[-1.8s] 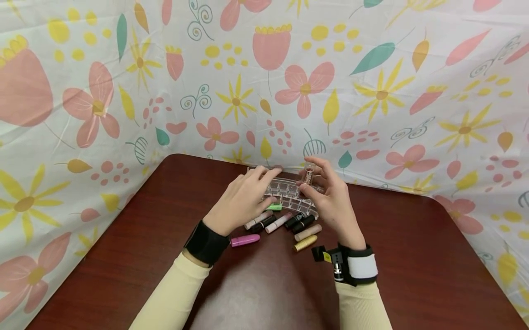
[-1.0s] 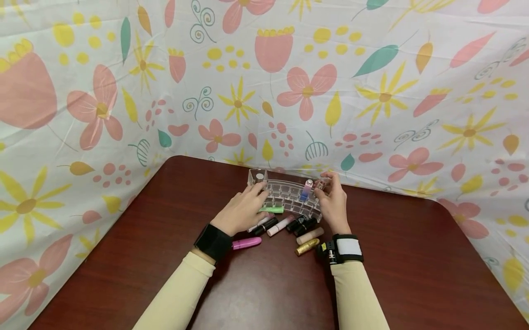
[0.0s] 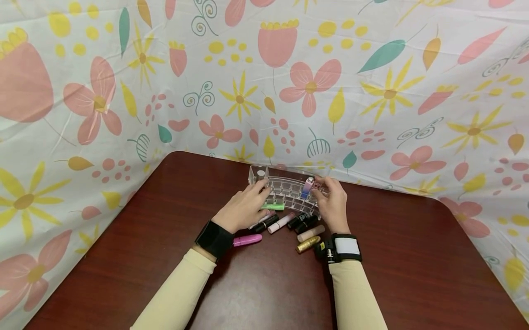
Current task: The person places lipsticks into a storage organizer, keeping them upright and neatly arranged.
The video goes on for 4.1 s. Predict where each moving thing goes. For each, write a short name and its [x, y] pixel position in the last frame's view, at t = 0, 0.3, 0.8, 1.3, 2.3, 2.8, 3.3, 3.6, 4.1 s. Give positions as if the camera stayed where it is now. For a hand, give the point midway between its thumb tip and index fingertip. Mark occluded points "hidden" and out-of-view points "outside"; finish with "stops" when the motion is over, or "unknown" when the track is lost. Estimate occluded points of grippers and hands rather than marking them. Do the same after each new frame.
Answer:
left hand: [278, 200] [278, 202] [278, 203] [279, 206] [275, 194] [309, 233] [308, 234] [305, 244] [304, 247]
right hand: [321, 184] [325, 185] [326, 184] [330, 188] [328, 184] [324, 221] [320, 214] [317, 213] [313, 213]

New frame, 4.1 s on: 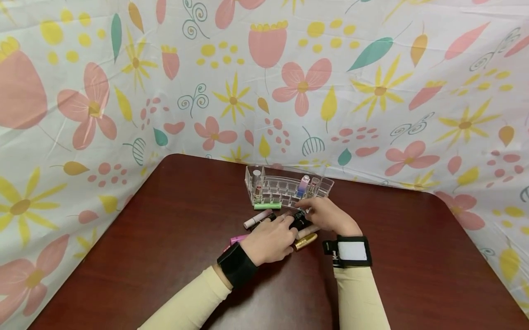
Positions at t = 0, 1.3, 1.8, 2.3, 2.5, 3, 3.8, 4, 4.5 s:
black patterned lipstick with clear cap: [298, 217] [298, 217] [298, 217] [291, 220] [290, 216] [288, 197] [291, 188] [290, 186] [287, 185]
left hand: [300, 244] [297, 244] [297, 245] [296, 241] [296, 230] [290, 195] [302, 193] [305, 193] [303, 190]
right hand: [309, 211] [302, 215] [299, 217] [299, 217] [299, 215] [300, 199] [317, 187] [321, 180] [317, 182]

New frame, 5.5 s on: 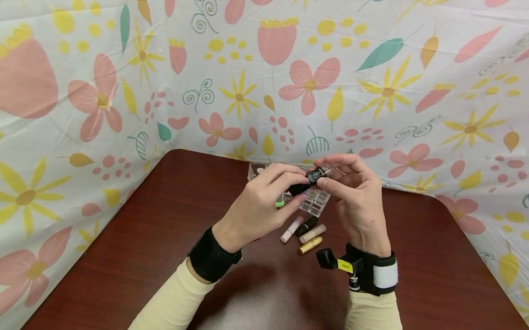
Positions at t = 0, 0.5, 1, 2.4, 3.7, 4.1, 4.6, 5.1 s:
black patterned lipstick with clear cap: [310, 180] [304, 178] [295, 184] [335, 179] [328, 191] stops
left hand: [314, 190] [315, 186] [314, 180] [299, 187] [297, 211] [298, 218] [300, 223] [304, 228]
right hand: [330, 169] [322, 165] [307, 171] [345, 170] [337, 185] stops

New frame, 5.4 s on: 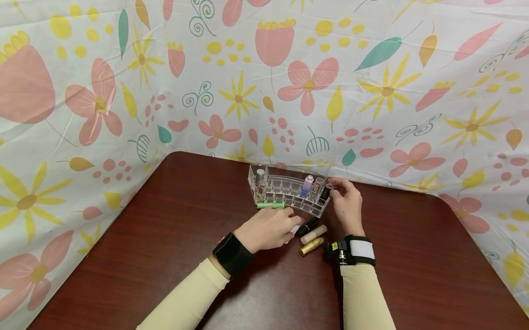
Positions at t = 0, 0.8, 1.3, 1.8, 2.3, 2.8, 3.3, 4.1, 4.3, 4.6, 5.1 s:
pale pink lipstick with translucent cap: [294, 230] hidden hidden hidden hidden hidden hidden [302, 200] [305, 197] stops
gold lipstick: [312, 247] [312, 247] [312, 247] [312, 247] [312, 247] [311, 245] [311, 253] [320, 268] stops
left hand: [304, 229] [313, 220] [312, 238] [304, 239] [300, 235] [301, 237] [297, 230] [298, 201] [300, 200] [300, 200] [303, 197]
right hand: [340, 184] [334, 170] [302, 212] [300, 219] [299, 219] [298, 222] [296, 221] [312, 201] [314, 201] [313, 199] [316, 197]

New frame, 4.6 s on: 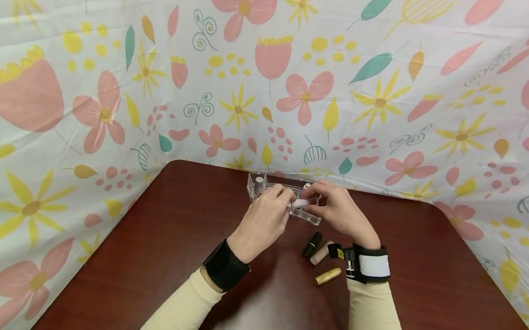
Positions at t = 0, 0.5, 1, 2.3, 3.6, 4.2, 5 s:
pale pink lipstick with translucent cap: [303, 202] [306, 200] [307, 192] [294, 194] [290, 187] [292, 187] [294, 186]
left hand: [298, 206] [301, 203] [310, 196] [307, 193] [279, 218] [280, 223] [280, 227]
right hand: [311, 205] [313, 203] [322, 186] [307, 179] [299, 180] [298, 182] [303, 180]

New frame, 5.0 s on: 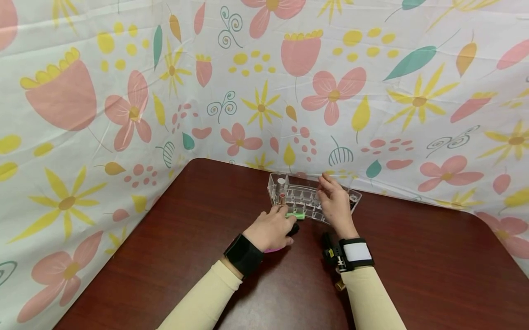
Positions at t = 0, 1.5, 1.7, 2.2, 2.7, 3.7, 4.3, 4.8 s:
left hand: [302, 231] [303, 232] [303, 231] [303, 229] [301, 202] [290, 217] [285, 233] [285, 234]
right hand: [327, 183] [333, 186] [343, 183] [370, 180] [375, 180] [316, 203] [295, 221] [296, 227]

